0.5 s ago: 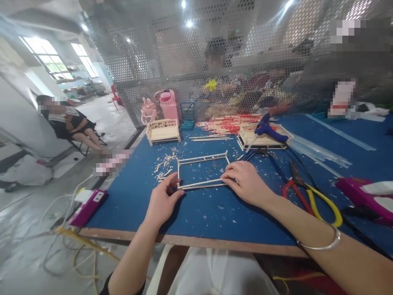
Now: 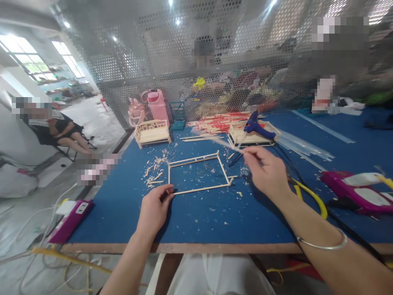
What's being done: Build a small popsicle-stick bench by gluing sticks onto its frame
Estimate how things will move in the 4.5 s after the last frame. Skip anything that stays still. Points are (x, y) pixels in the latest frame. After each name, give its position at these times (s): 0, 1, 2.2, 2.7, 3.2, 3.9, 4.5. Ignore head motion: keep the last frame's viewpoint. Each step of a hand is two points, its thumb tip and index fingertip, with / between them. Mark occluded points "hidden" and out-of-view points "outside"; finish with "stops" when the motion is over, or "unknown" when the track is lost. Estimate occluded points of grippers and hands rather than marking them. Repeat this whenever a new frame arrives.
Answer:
long wooden stick: (218, 141) (238, 129) (200, 180) (147, 193) (205, 192) (198, 162) (322, 258)
rectangular wooden stick frame: (198, 174) (181, 166) (201, 182) (201, 182) (202, 186) (202, 167) (201, 177)
blue-handled cutting pliers: (237, 157) (237, 157) (237, 157) (237, 157) (258, 157) (309, 172) outside
left hand: (172, 193)/(174, 187) (175, 195)/(176, 193) (179, 205)/(172, 187) (160, 205)/(166, 208) (184, 196)/(192, 196) (189, 176)/(190, 174) (266, 252)/(275, 237)
right hand: (243, 155)/(237, 157) (242, 151)/(242, 153) (240, 184)/(231, 184) (257, 157)/(258, 155) (271, 161)/(267, 157) (309, 176)/(308, 168) (268, 242)/(261, 221)

